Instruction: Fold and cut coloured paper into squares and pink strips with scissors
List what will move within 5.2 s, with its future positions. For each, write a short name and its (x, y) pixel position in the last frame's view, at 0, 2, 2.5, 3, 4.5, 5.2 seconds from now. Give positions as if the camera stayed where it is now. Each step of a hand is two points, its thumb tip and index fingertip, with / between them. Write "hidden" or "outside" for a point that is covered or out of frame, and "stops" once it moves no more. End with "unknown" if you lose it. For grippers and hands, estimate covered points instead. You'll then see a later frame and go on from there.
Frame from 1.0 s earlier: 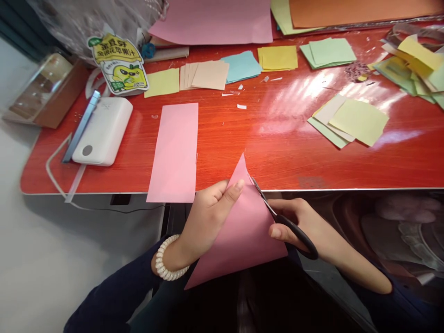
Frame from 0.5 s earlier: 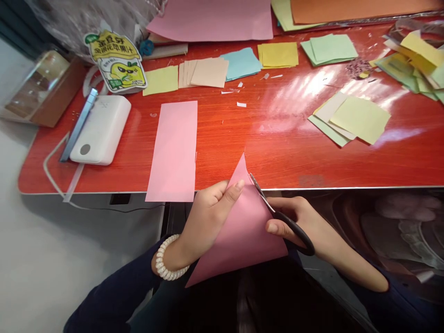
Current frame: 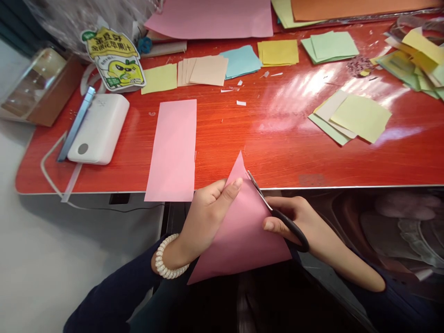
black-handled scissors: (276, 213) hidden hidden outside stops
large folded pink paper sheet: (240, 228) (239, 147) (244, 138) (246, 142) (251, 151) (240, 157)
pink paper strip: (173, 149) (173, 149) (173, 149) (173, 149) (184, 107) (144, 139)
left hand: (243, 180)/(222, 206) (272, 70)/(265, 71) (211, 179)/(210, 148) (187, 160)/(187, 145) (181, 203)/(206, 174) (178, 191)/(164, 158)

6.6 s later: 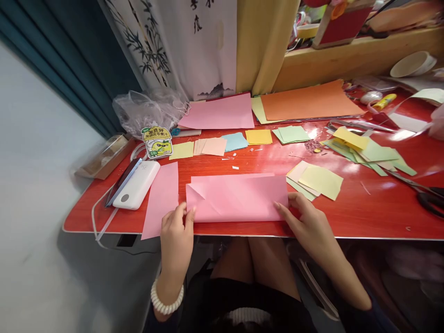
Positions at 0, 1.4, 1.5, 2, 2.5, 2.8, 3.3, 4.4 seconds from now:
left hand: (194, 210)/(191, 204) (194, 211)/(198, 200) (195, 211)/(198, 200) (194, 210)/(198, 200) (193, 211)/(199, 200) (194, 210)/(200, 199) (193, 211)/(199, 200) (206, 215)/(210, 203)
right hand: (278, 202)/(282, 205) (276, 203)/(271, 191) (277, 203)/(271, 191) (277, 202)/(272, 191) (278, 202)/(272, 192) (280, 203)/(273, 192) (277, 203)/(275, 193) (248, 246)/(239, 220)

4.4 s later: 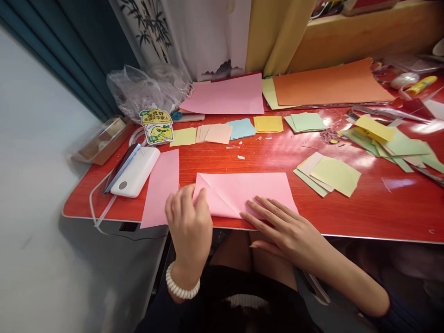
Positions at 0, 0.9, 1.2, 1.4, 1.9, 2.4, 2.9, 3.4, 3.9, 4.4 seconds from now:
large folded pink paper sheet: (243, 195) (242, 196) (252, 199) (241, 203) (252, 220) (183, 187) (183, 191) (179, 191) hidden hidden
pink paper strip: (162, 186) (162, 186) (162, 186) (166, 191) (219, 201) (225, 208) (224, 206) (223, 206) (220, 206) (218, 204)
left hand: (208, 207)/(212, 194) (200, 230)/(202, 213) (159, 231)/(171, 211) (153, 238)/(162, 223) (241, 239)/(249, 220) (212, 231)/(214, 211) (198, 223)/(198, 205) (194, 223)/(195, 207) (193, 223)/(198, 211) (193, 224)/(197, 213)
right hand: (251, 240)/(243, 214) (297, 240)/(281, 213) (315, 251)/(293, 234) (285, 257)/(263, 247) (259, 278)/(258, 270) (254, 253)/(246, 236) (245, 254)/(229, 239) (245, 252)/(229, 239) (243, 256)/(225, 245) (251, 253)/(232, 243)

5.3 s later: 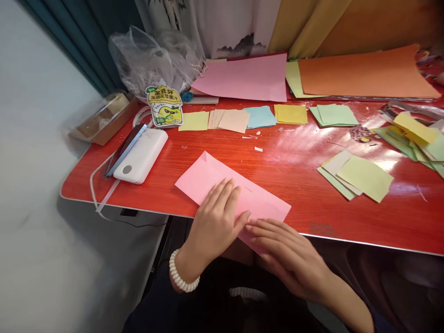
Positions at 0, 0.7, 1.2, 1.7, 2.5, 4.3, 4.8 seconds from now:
large folded pink paper sheet: hidden (240, 185) (238, 184) hidden hidden (300, 192) (271, 203)
thin pink paper sliver: (248, 189) (248, 188) (247, 186) (260, 177) (281, 161) stops
left hand: (247, 211)/(240, 186) (249, 210)/(241, 188) (249, 210)/(241, 187) (249, 210)/(240, 188) (210, 190)/(204, 173) (229, 172)/(228, 174) (219, 181)/(213, 187)
right hand: (268, 252)/(252, 238) (253, 189)/(251, 194) (250, 186)/(259, 199) (293, 163)/(291, 160) (259, 226)/(251, 194) unknown

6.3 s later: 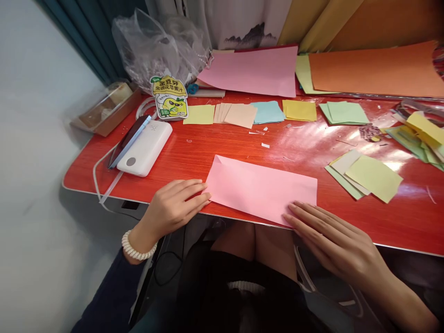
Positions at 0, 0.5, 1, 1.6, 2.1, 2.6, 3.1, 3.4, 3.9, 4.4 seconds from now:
left hand: (203, 202)/(211, 196) (244, 217)/(257, 210) (243, 217)/(259, 210) (245, 218)/(258, 208) (244, 219)/(258, 209) (244, 219)/(258, 209) (257, 233)/(267, 213) (197, 215)/(215, 196) (195, 217)/(213, 198) (197, 213)/(210, 196)
right hand: (304, 232)/(288, 218) (306, 234)/(287, 216) (288, 233)/(278, 213) (286, 235)/(278, 214) (288, 236)/(278, 214) (287, 235)/(277, 214) (291, 235)/(276, 214) (294, 234)/(277, 214) (309, 241)/(282, 222) (315, 229)/(304, 206)

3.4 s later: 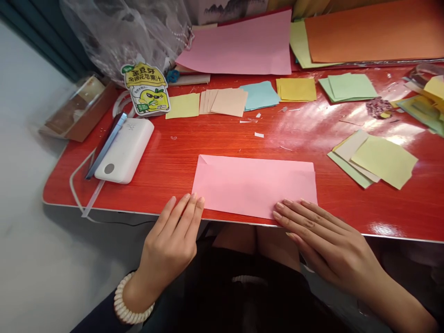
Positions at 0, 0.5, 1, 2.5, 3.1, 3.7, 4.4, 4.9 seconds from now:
left hand: (187, 222)/(204, 199) (185, 224)/(202, 201) (188, 219)/(199, 199) (278, 216)/(290, 202) (273, 213)/(290, 203) (275, 218)/(291, 206) (241, 224)/(254, 203) (197, 209)/(216, 196)
right hand: (293, 234)/(274, 214) (310, 241)/(279, 224) (317, 225)/(304, 203) (332, 219)/(309, 207) (327, 222)/(301, 207) (328, 222)/(301, 207) (305, 233)/(294, 207) (302, 227)/(293, 205)

